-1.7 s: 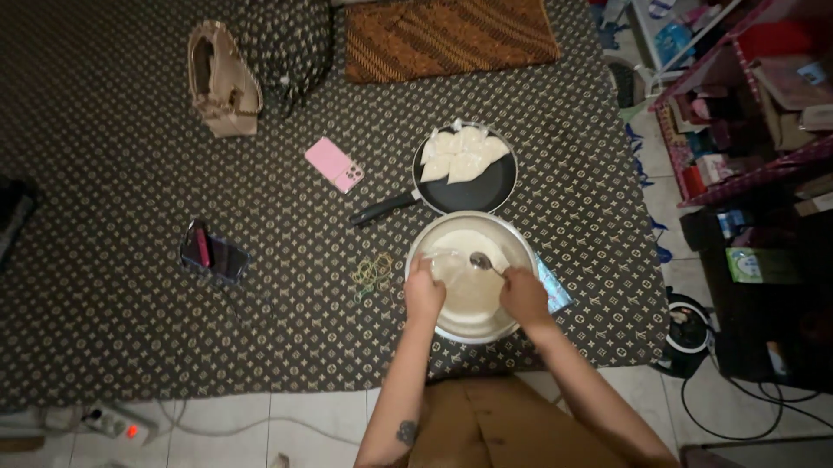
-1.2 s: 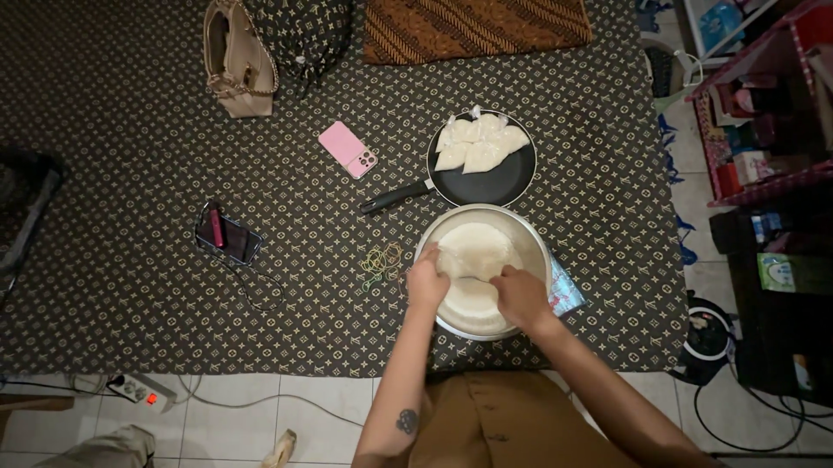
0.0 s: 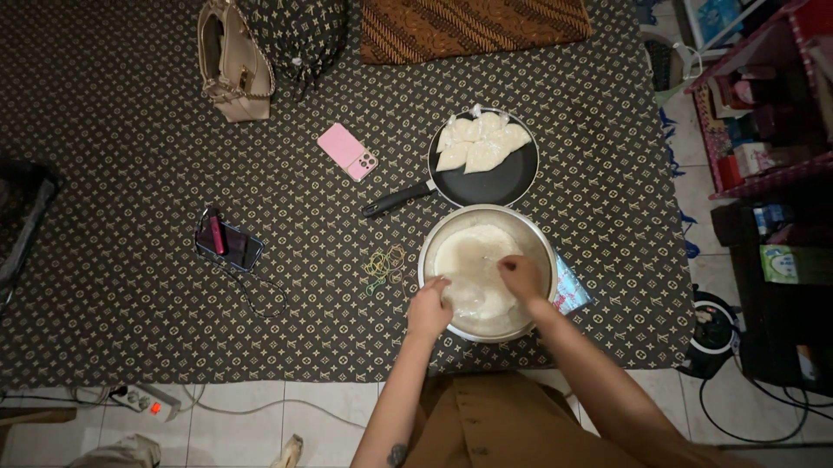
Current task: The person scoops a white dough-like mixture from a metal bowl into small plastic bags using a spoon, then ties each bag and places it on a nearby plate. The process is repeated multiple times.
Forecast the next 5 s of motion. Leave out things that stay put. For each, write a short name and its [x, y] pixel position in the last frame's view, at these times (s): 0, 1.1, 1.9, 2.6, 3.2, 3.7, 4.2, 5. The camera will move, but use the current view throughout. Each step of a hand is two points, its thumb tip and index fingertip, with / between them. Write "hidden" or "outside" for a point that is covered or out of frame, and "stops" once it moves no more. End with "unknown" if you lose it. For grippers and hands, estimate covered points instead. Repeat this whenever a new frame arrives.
metal spoon: [495, 264] [509, 239] [517, 271] [501, 270] [476, 248] [482, 259] [498, 248] [496, 248]
small clear plastic bag: [466, 299] [485, 263] [512, 291] [484, 277] [464, 289] [457, 287] [459, 282] [473, 272]
left hand: [443, 300]/[448, 280] [461, 277]/[457, 255] [494, 291]/[478, 270] [479, 287]/[459, 268] [455, 303]/[436, 283] [442, 295]/[424, 279] [453, 287]/[429, 271] [477, 280]/[449, 259]
right hand: [499, 265]/[500, 263] [523, 239]/[523, 236] [526, 270]/[523, 264] [524, 266]/[520, 264] [489, 249]/[489, 246] [491, 257]/[489, 254] [511, 246]/[509, 242] [512, 245]/[510, 237]

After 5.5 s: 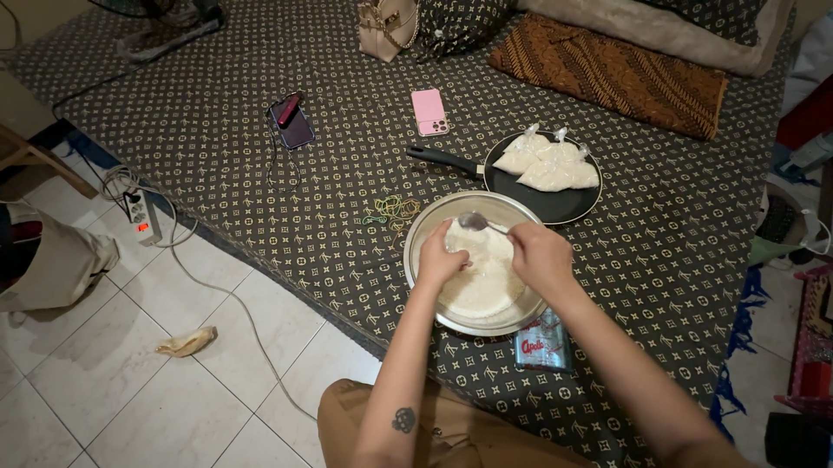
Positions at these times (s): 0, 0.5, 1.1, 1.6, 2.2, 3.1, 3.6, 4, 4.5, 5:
metal spoon: [489, 226] [502, 252] [477, 285] [500, 278] [504, 235] [513, 248] [484, 288] [482, 285] [507, 259] [493, 230]
small clear plastic bag: [466, 244] [450, 237] [456, 225] [459, 234] [472, 244] [455, 235] [459, 231] [461, 232] [463, 239] [470, 239]
left hand: [463, 254]/[450, 219] [442, 244]/[427, 208] [450, 229]/[441, 194] [453, 235]/[445, 203] [468, 247]/[462, 216] [448, 237]/[438, 206] [453, 234]/[444, 203] [454, 234]/[448, 202] [454, 241]/[447, 210] [467, 246]/[459, 215]
right hand: [514, 237]/[511, 236] [518, 256]/[519, 255] [488, 287]/[485, 285] [519, 280]/[517, 276] [523, 238]/[524, 234] [528, 252]/[528, 252] [496, 290]/[496, 288] [500, 286]/[497, 284] [529, 259]/[527, 255] [509, 231]/[509, 228]

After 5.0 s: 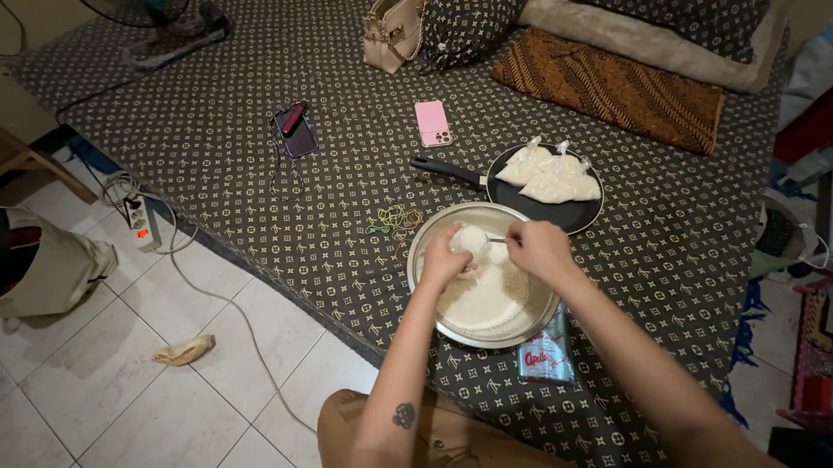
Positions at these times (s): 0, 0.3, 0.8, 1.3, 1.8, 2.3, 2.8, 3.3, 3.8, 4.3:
metal spoon: [495, 241] [483, 238] [504, 246] [474, 284] [481, 292] [506, 281] [484, 301] [505, 283] [511, 239] [519, 244]
small clear plastic bag: [471, 250] [465, 251] [463, 244] [460, 232] [463, 234] [463, 241] [462, 235] [463, 240] [469, 250] [472, 258]
left hand: [468, 256]/[460, 226] [464, 256]/[456, 223] [454, 249]/[448, 214] [454, 237]/[449, 201] [459, 238]/[452, 203] [457, 246]/[452, 212] [456, 240]/[451, 205] [458, 246]/[451, 213] [465, 257]/[460, 221] [465, 256]/[459, 228]
right hand: [510, 242]/[511, 239] [512, 249]/[506, 247] [525, 254]/[524, 251] [490, 289]/[484, 287] [500, 293]/[498, 293] [526, 284]/[525, 280] [500, 302]/[498, 300] [525, 287]/[523, 283] [526, 240]/[530, 234] [542, 255]/[543, 253]

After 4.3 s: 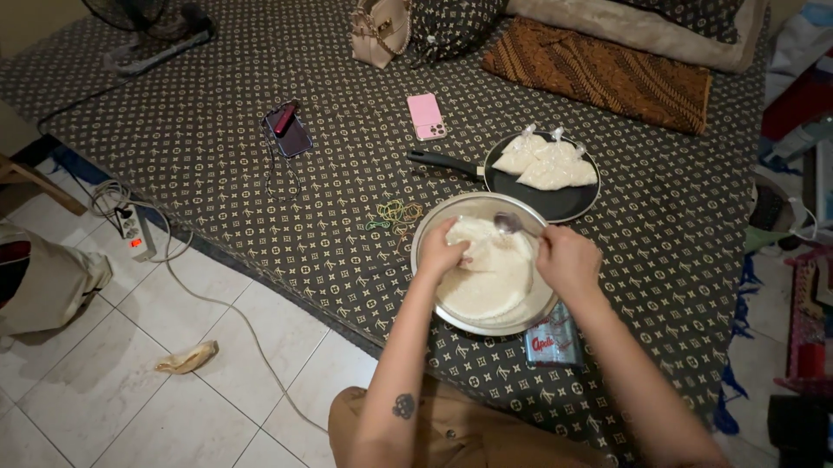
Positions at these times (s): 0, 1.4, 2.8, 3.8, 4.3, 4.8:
metal spoon: [521, 230] [513, 295] stops
left hand: [466, 246]/[459, 219] [447, 251]/[454, 230] [483, 233]/[456, 189] [486, 237]/[484, 244] [476, 243]/[478, 245] [462, 246]/[460, 257]
right hand: [543, 241]/[544, 238] [478, 244]/[483, 239] [487, 210]/[483, 211] [492, 203]/[490, 202] [480, 236]/[479, 224] [569, 186]/[567, 182]

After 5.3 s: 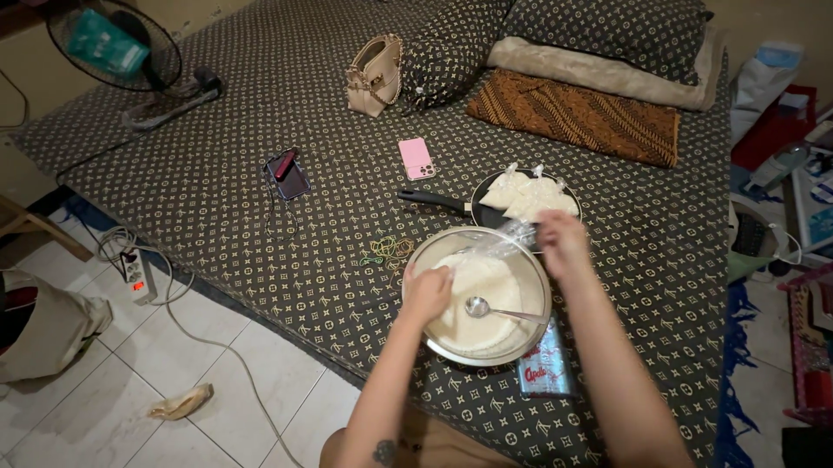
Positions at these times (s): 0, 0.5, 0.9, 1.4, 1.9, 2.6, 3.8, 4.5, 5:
small clear plastic bag: [466, 270] [475, 271] [467, 268] [468, 291] [478, 232] [471, 281] [470, 270] [480, 273] [476, 276]
left hand: [448, 273]/[448, 281] [465, 271]/[464, 279] [452, 268]/[454, 267] [471, 287]/[463, 281] [472, 232]/[475, 226] [467, 264]/[476, 260] [464, 252]/[464, 246] [473, 265]/[472, 258] [475, 264]/[478, 263]
right hand: [543, 218]/[542, 212] [492, 237]/[492, 234] [481, 266]/[469, 236] [490, 278]/[494, 282] [484, 264]/[481, 276] [484, 253]/[483, 260] [468, 261]/[479, 227] [480, 258]/[489, 250] [486, 261]/[483, 252]

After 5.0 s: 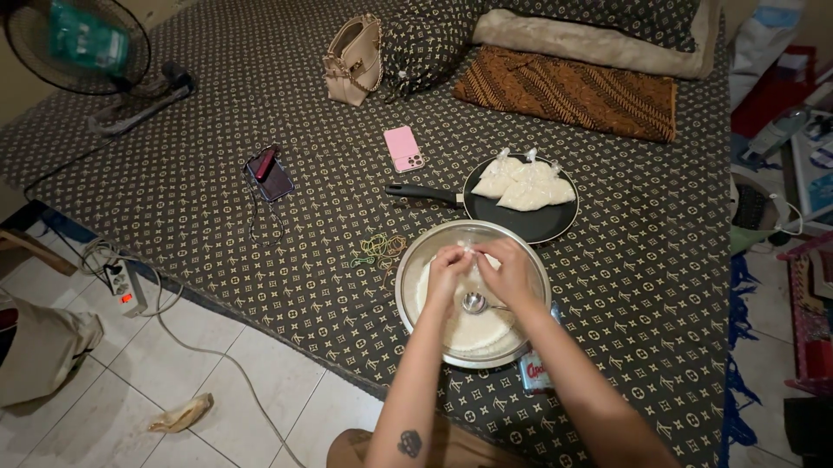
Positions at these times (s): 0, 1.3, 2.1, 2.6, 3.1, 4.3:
small clear plastic bag: [470, 269] [483, 252] [494, 204] [487, 204] [496, 213] [499, 209]
left hand: [468, 256]/[472, 255] [482, 235]/[481, 232] [475, 223]/[466, 204] [468, 206]/[465, 198] [482, 213]/[492, 191] [496, 200]/[506, 167]
right hand: [479, 254]/[476, 245] [490, 221]/[488, 216] [500, 194]/[505, 191] [498, 199]/[498, 194] [503, 193]/[514, 175] [508, 203]/[525, 178]

